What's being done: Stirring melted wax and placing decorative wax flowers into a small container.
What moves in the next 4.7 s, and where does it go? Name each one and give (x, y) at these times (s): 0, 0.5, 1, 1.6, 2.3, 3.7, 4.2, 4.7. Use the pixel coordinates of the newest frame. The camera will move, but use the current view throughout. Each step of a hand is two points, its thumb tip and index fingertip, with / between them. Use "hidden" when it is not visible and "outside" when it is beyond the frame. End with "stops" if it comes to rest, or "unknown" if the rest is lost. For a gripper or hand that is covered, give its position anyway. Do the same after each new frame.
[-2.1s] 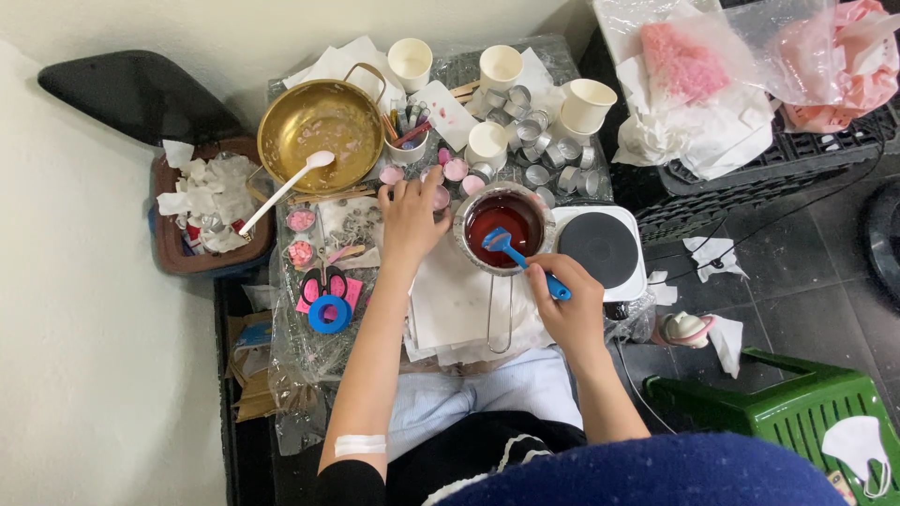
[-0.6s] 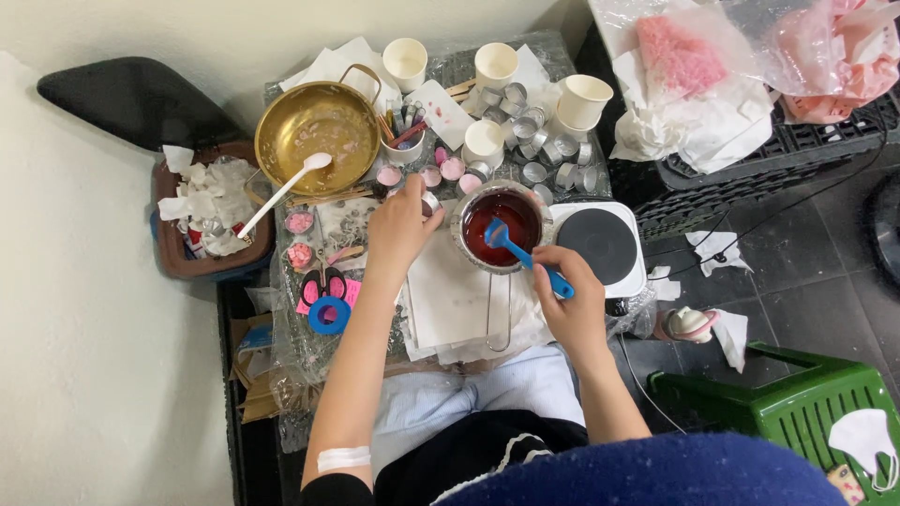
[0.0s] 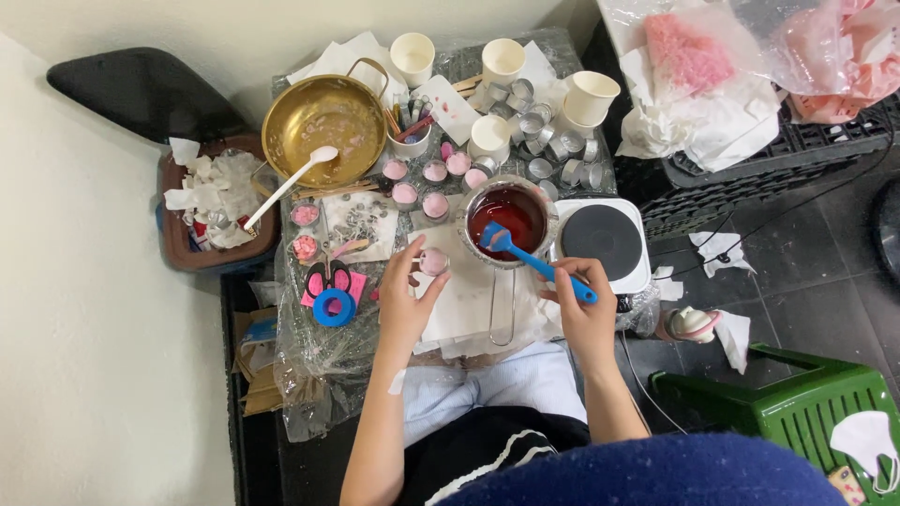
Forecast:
blue silicone spatula: (530, 260) (539, 253) (532, 260) (560, 246) (571, 259) (577, 276) (581, 249) (534, 265)
tealight tin with smooth pink wax: (432, 261) (451, 247) (456, 247) (478, 226) (495, 219) (479, 244) (482, 246) (457, 247)
left hand: (447, 277)/(423, 238) (460, 266)/(441, 231) (459, 267)/(444, 239) (479, 244)/(466, 216) (497, 239)/(486, 206) (484, 266)/(470, 233) (486, 269)/(468, 233) (463, 264)/(443, 234)
right hand: (559, 270)/(559, 271) (574, 269)/(570, 265) (556, 268)/(555, 268) (605, 272)/(599, 271) (616, 295)/(620, 287) (640, 292)/(636, 290) (643, 263)/(635, 264) (561, 268)/(563, 272)

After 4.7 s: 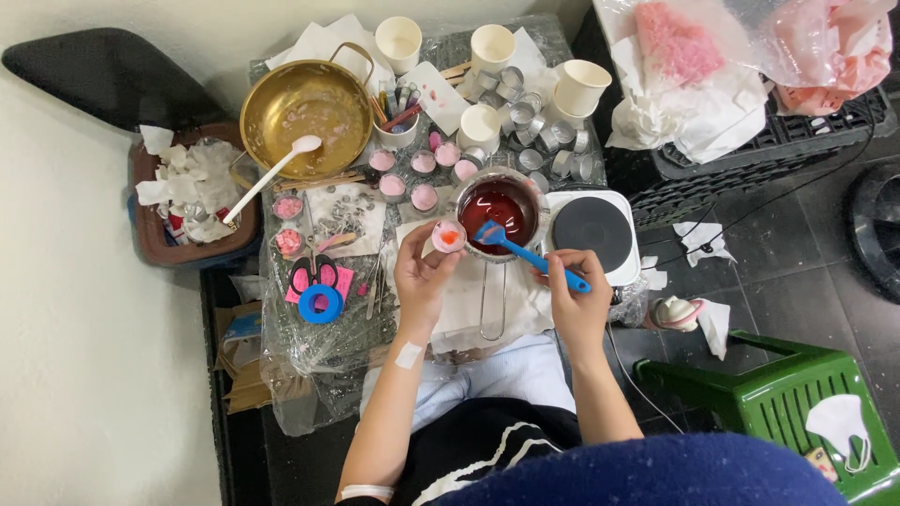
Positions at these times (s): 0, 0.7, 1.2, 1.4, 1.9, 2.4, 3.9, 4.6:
blue silicone spatula: (527, 256) (548, 241) (552, 255) (552, 251) (551, 251) (553, 254) (570, 249) (573, 255)
tealight tin with smooth pink wax: (449, 236) (456, 221) (475, 210) (477, 210) (476, 211) (471, 216) (466, 245) (471, 242)
left hand: (454, 254)/(434, 223) (459, 243)/(444, 215) (479, 233)/(467, 203) (480, 232)/(468, 201) (480, 234)/(466, 200) (471, 237)/(465, 202) (448, 234)/(477, 243) (450, 238)/(474, 231)
right hand: (554, 259)/(556, 263) (588, 268)/(588, 268) (601, 285)/(602, 283) (595, 283)/(597, 281) (585, 281)/(590, 279) (597, 285)/(600, 283) (640, 248)/(639, 249) (646, 266)/(642, 266)

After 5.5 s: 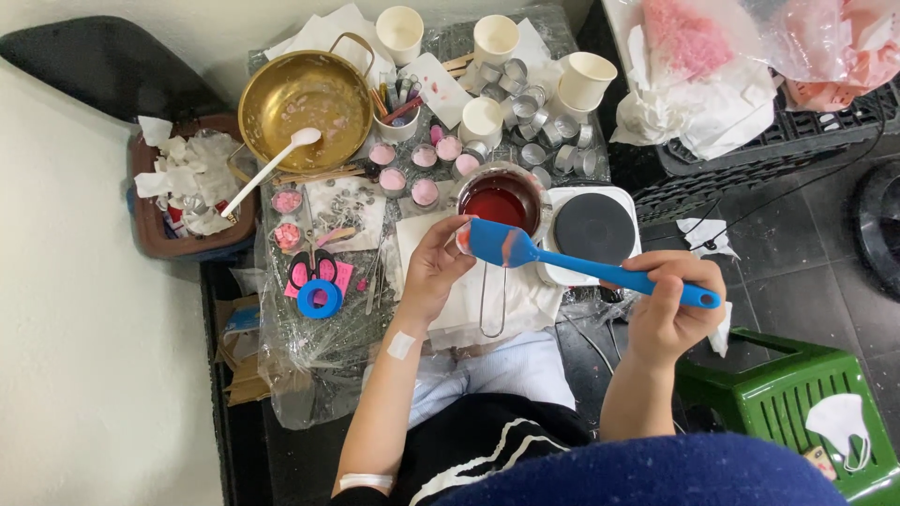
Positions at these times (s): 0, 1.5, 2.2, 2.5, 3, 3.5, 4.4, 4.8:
blue silicone spatula: (582, 266) (599, 254) (595, 250) (597, 250) (539, 228) (537, 237) (580, 237) (569, 242)
tealight tin with smooth pink wax: (465, 238) (463, 240) (453, 243) (461, 250) (420, 248) (419, 247) (487, 208) (489, 213)
left hand: (474, 261)/(466, 220) (465, 264)/(453, 222) (450, 262)/(442, 222) (464, 274)/(448, 226) (428, 262)/(415, 234) (429, 259)/(413, 230) (493, 230)/(468, 176) (497, 229)/(470, 181)
right hand: (673, 276)/(660, 274) (691, 273)/(680, 267) (680, 266)/(672, 260) (682, 263)/(674, 261) (564, 239)/(570, 233) (572, 241)/(575, 235) (641, 271)/(646, 261) (623, 278)/(628, 266)

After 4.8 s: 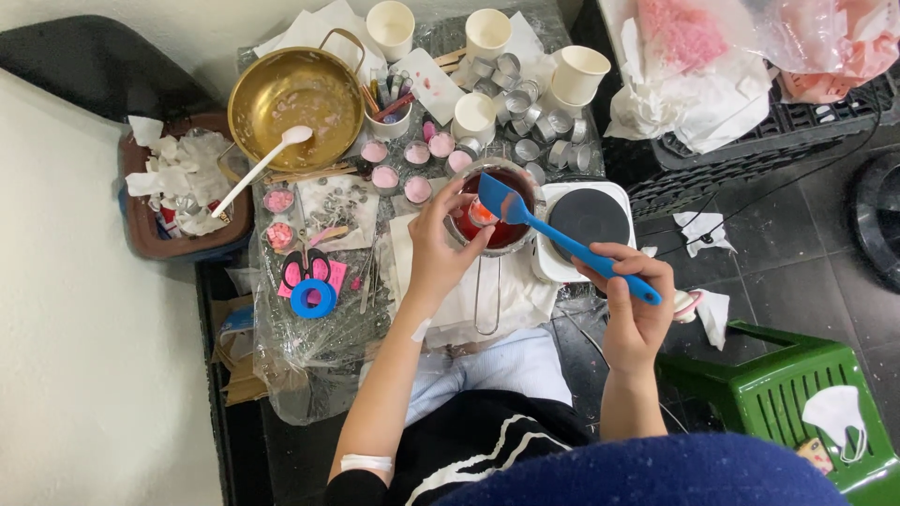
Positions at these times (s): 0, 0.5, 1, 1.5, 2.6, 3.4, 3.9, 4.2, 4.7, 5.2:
blue silicone spatula: (562, 240) (571, 237) (536, 236) (532, 234) (546, 246) (502, 245) (504, 240) (532, 208) (519, 165) (508, 160)
tealight tin with smooth pink wax: (482, 212) (480, 213) (458, 214) (458, 211) (470, 211) (411, 251) (420, 263) stops
left hand: (490, 228)/(462, 180) (488, 230)/(457, 181) (465, 231)/(431, 188) (467, 233)/(431, 190) (480, 230)/(449, 185) (419, 267)/(389, 238) (436, 274)/(402, 248) stops
right hand: (617, 276)/(623, 263) (625, 273)/(631, 262) (567, 252)/(573, 245) (572, 257)/(572, 252) (595, 285)/(599, 274) (506, 272)/(523, 268) (514, 278)/(521, 261) (563, 215)/(598, 189) (525, 125)/(584, 104) (472, 202)/(488, 176)

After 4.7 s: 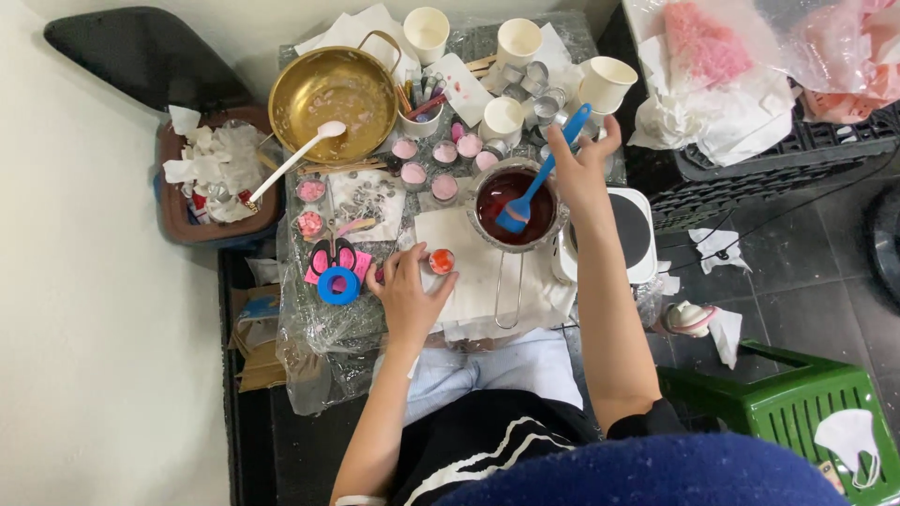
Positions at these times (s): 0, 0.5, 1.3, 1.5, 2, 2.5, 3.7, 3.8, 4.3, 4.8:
small tin of pink wax flowers: (309, 224) (309, 224) (311, 221) (308, 220) (342, 241) (389, 274) (381, 271) (379, 269) (375, 274) (371, 273)
left hand: (456, 275)/(422, 247) (453, 271)/(421, 247) (325, 229)/(293, 205) (322, 225)/(299, 204) (352, 243)/(323, 215) (399, 282)/(372, 253) (393, 281)/(368, 249) (391, 279)/(367, 249) (388, 281)/(365, 255) (383, 276)/(360, 253)
right hand: (553, 129)/(613, 111) (498, 202)/(516, 176) (425, 270)/(425, 254) (444, 268)/(446, 253) (470, 266)/(468, 254) (365, 220)/(368, 210) (375, 199)/(381, 195) (378, 199)/(384, 194) (356, 220)/(356, 219) (357, 226)/(353, 214)

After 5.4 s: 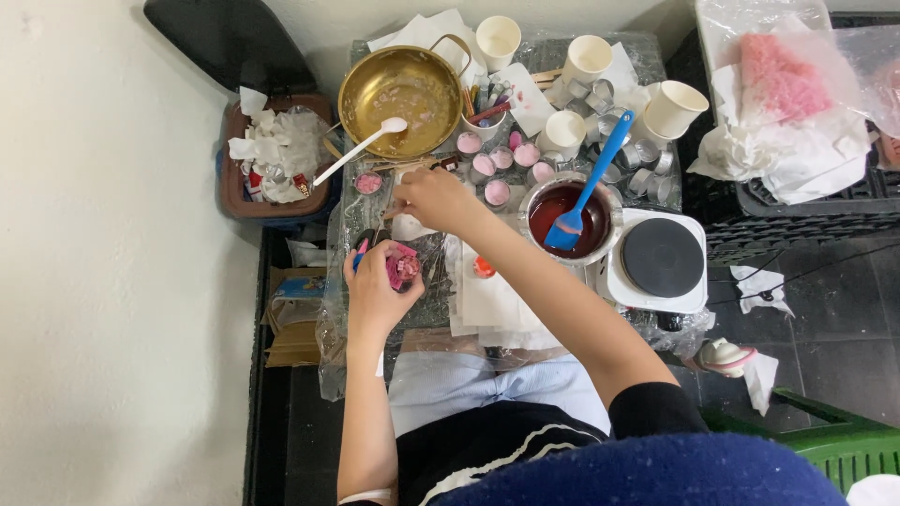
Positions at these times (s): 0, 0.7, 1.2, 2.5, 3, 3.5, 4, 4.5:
small tin of pink wax flowers: (405, 268) (451, 258) (447, 262) (454, 267) stops
wooden craft stick: hidden (415, 153) (404, 199) stops
left hand: (416, 276)/(394, 245) (462, 266)/(438, 239) (458, 282)/(431, 241) (463, 279)/(439, 261) stops
right hand: (403, 215)/(405, 204) (424, 164)/(435, 155) (460, 158)/(463, 156) (475, 268)/(484, 261) (488, 262)/(496, 255) stops

